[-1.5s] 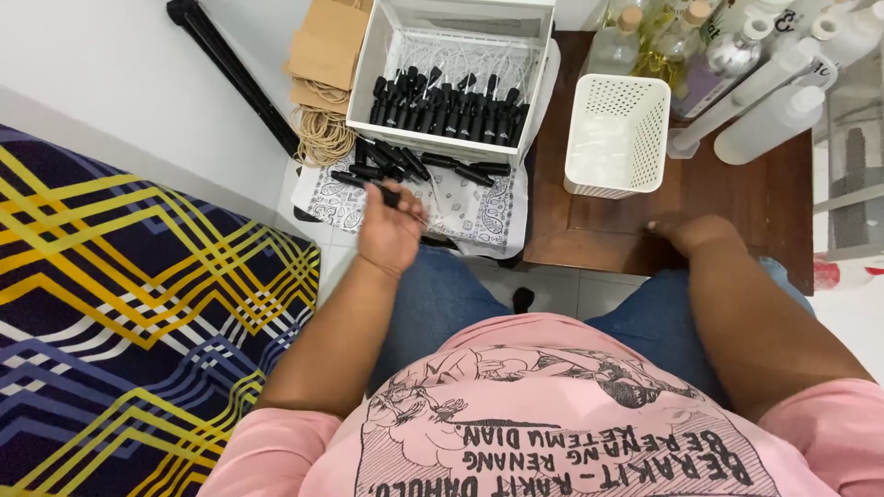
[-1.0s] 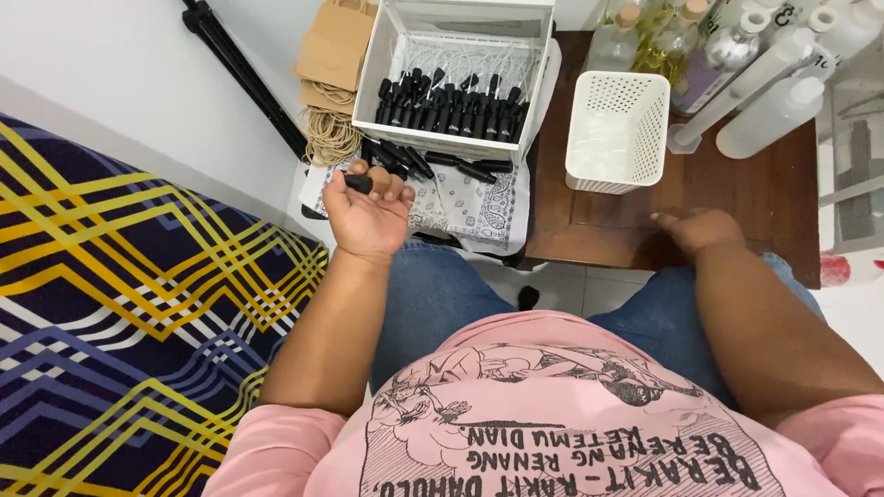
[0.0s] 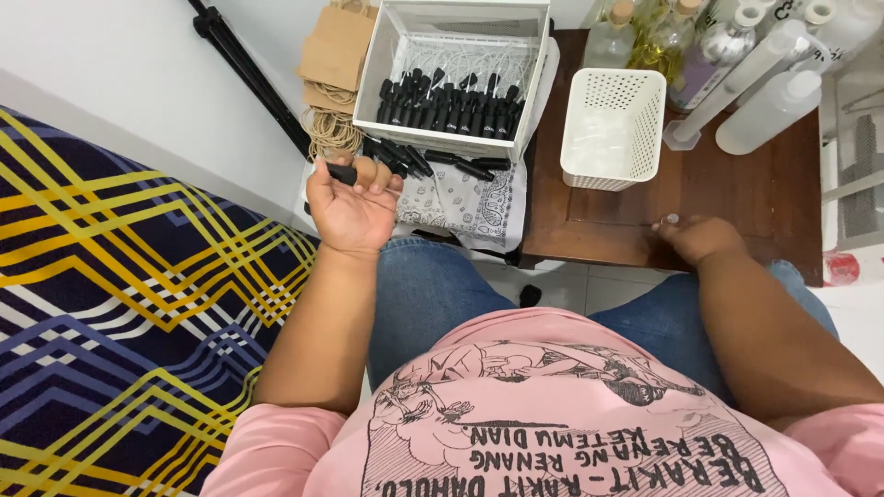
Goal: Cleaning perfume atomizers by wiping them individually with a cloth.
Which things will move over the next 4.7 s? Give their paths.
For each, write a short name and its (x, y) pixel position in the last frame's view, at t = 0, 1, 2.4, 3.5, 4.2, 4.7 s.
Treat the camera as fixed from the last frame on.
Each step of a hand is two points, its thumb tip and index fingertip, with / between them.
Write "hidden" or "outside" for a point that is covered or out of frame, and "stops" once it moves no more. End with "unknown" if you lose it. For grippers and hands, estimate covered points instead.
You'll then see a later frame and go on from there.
black spray head with dip tube: (341, 173) (372, 160) (536, 239) (466, 186) (409, 180) (402, 187)
small white wiping cloth: hidden hidden (561, 249) (571, 256) (615, 250) (609, 251)
left hand: (323, 164)/(344, 170) (351, 150)/(372, 153) (544, 248)/(544, 232) (473, 191)/(473, 180) (395, 175)/(417, 176) (388, 170)/(403, 181)
right hand: (659, 224)/(670, 219) (644, 227)/(665, 232) (557, 253)/(549, 247) (571, 263)/(567, 264) (615, 247)/(613, 248) (608, 251)/(608, 252)

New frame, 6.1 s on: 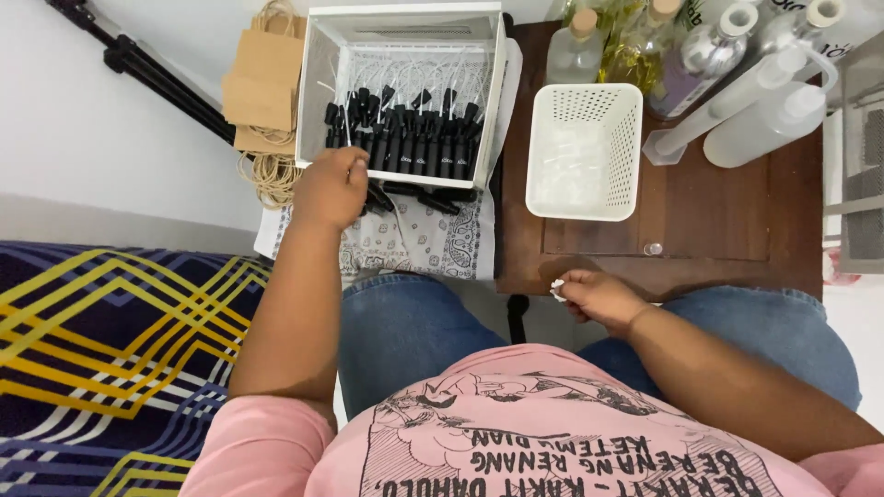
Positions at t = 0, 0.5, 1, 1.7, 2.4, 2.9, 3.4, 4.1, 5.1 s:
small white wiping cloth: (557, 290) (559, 287) (560, 283) (632, 248) (518, 318) (515, 289) (514, 293) (519, 296) (511, 293)
left hand: (358, 163)/(366, 161) (378, 134)/(362, 111) (419, 212)/(429, 229) (479, 265)/(483, 268) (512, 303)/(527, 290) (509, 288)/(510, 286) (516, 284)/(522, 298) (518, 286)/(516, 305) (511, 287)/(508, 301)
right hand: (558, 292)/(558, 295) (558, 287)/(560, 292) (560, 287)/(557, 287) (627, 251)/(635, 244) (516, 326)/(514, 311) (510, 298)/(510, 284) (514, 301)/(516, 290) (513, 299)/(511, 289) (506, 300)/(504, 279)

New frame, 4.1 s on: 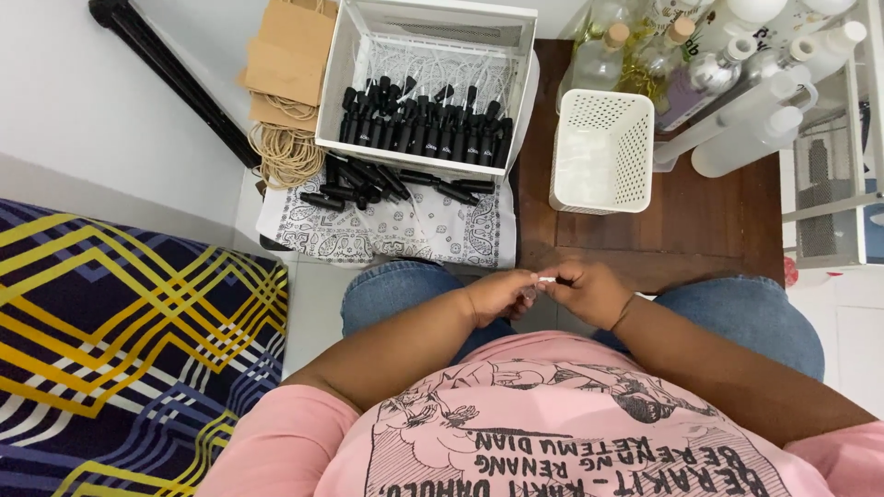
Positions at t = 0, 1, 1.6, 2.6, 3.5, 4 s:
small white wiping cloth: (546, 280) (541, 276) (547, 285) (610, 234) (633, 297) (635, 290)
small clear plastic cap: hidden hidden (528, 299) (517, 236) (585, 284) (600, 281)
left hand: (540, 273)/(536, 291) (535, 272)/(533, 286) (538, 283)/(539, 299) (513, 248)/(515, 225) (600, 299)/(604, 275) (615, 297)/(611, 271)
right hand: (540, 283)/(537, 274) (536, 282)/(533, 263) (533, 291)/(532, 285) (608, 243)/(609, 226) (642, 304)/(642, 294) (645, 297)/(649, 284)

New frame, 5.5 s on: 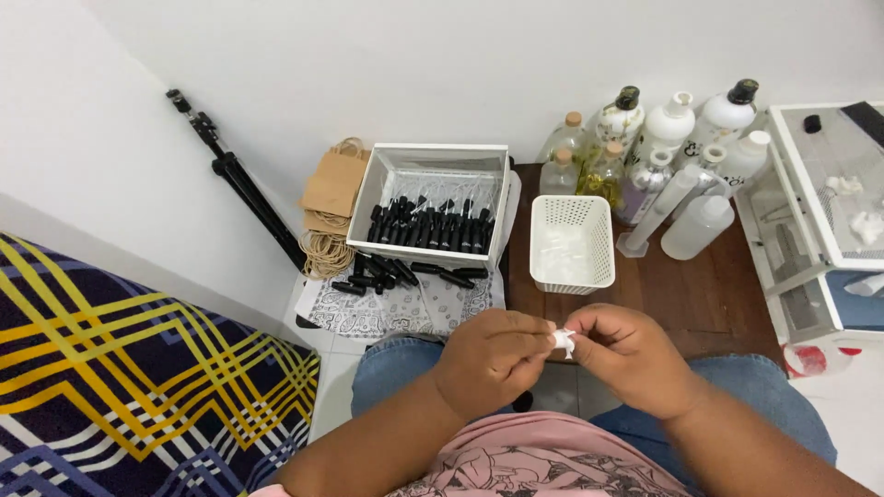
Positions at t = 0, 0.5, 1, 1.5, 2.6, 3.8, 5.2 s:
small white wiping cloth: (564, 341) (543, 349) (522, 348) (514, 344) (547, 361) (548, 354) (547, 353)
small clear plastic cap: (555, 338) (538, 346) (508, 346) hidden (542, 357) stops
left hand: (545, 346)/(552, 346) (526, 339)/(534, 362) (508, 357)/(508, 331) (486, 337)/(499, 333) (531, 341)/(542, 351) (542, 348)/(541, 351) (541, 349)/(540, 352)
right hand: (566, 338)/(564, 343) (552, 353)/(553, 350) (532, 344)/(525, 353) (516, 341)/(512, 344) (554, 360)/(551, 364) (549, 350)/(548, 355) (548, 350)/(548, 354)

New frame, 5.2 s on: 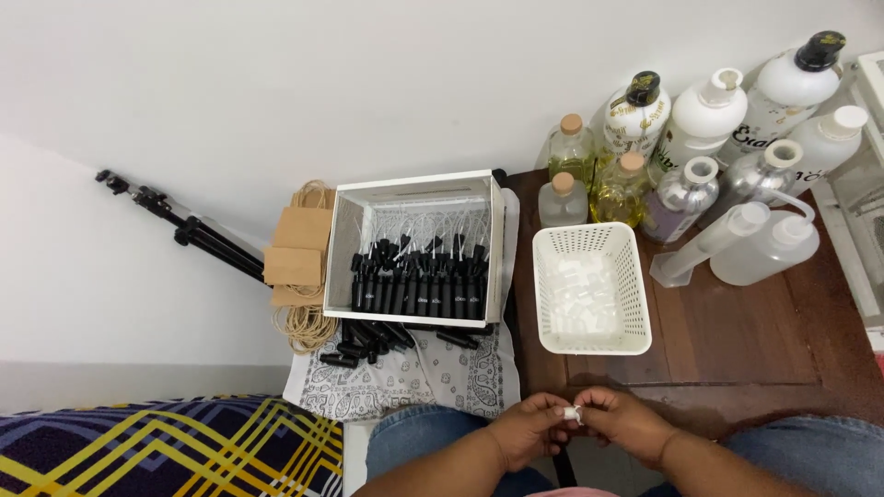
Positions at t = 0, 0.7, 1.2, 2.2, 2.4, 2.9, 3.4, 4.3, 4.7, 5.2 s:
small white wiping cloth: (573, 414) (573, 413) (573, 407) (575, 409) (579, 414) (584, 426) (583, 441) (592, 445) (599, 438) (610, 415)
small clear plastic cap: (569, 413) (568, 412) (567, 406) (571, 408) (573, 415) (577, 428) (576, 442) (585, 450) (582, 446) (561, 417)
left hand: (567, 408)/(566, 410) (564, 408)/(565, 407) (565, 403)/(567, 404) (568, 405)/(570, 405) (574, 419)/(570, 413) (579, 440)/(577, 426) (579, 454)/(581, 438) (587, 461)/(588, 443) (583, 449)/(586, 433) (563, 420)/(563, 405)
right hand: (574, 409)/(576, 416) (576, 411)/(577, 418) (574, 404)/(572, 409) (577, 407)/(576, 413) (583, 412)/(581, 418) (592, 423)/(591, 430) (588, 439)/(584, 441) (603, 441)/(598, 443) (612, 435)/(601, 435) (614, 420)/(606, 411)

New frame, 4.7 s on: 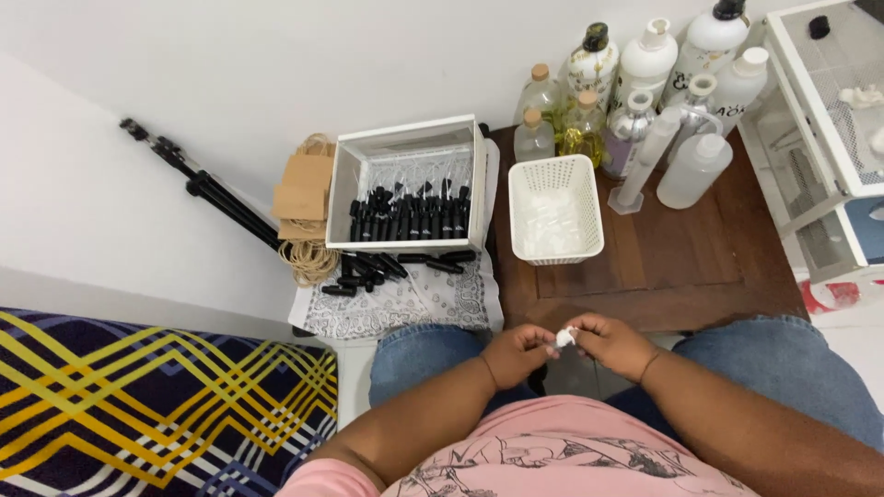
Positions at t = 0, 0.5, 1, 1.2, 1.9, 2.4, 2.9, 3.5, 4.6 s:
small white wiping cloth: (565, 337) (575, 321) (571, 307) (588, 282) (604, 274) (602, 282) (593, 283) (593, 281) (523, 307)
small clear plastic cap: (551, 348) (534, 327) hidden hidden hidden hidden hidden hidden hidden
black atomizer bottle: (445, 266) (445, 266) (445, 266) (445, 266) (445, 266) (445, 266) (445, 266) (452, 269) (513, 298)
left hand: (552, 349)/(555, 339) (535, 328)/(536, 318) (527, 224)/(521, 212) (514, 190)/(545, 195) (487, 325)/(537, 314) (496, 300)/(522, 292) (477, 289)/(493, 286) (442, 282)/(445, 265) (502, 295)/(514, 278)
right hand: (575, 333)/(567, 336) (577, 324)/(572, 319) (570, 308)/(565, 304) (589, 287)/(585, 283) (606, 276)/(607, 274) (600, 285)/(598, 282) (594, 288)/(594, 281) (593, 287)/(590, 278) (527, 310)/(521, 293)

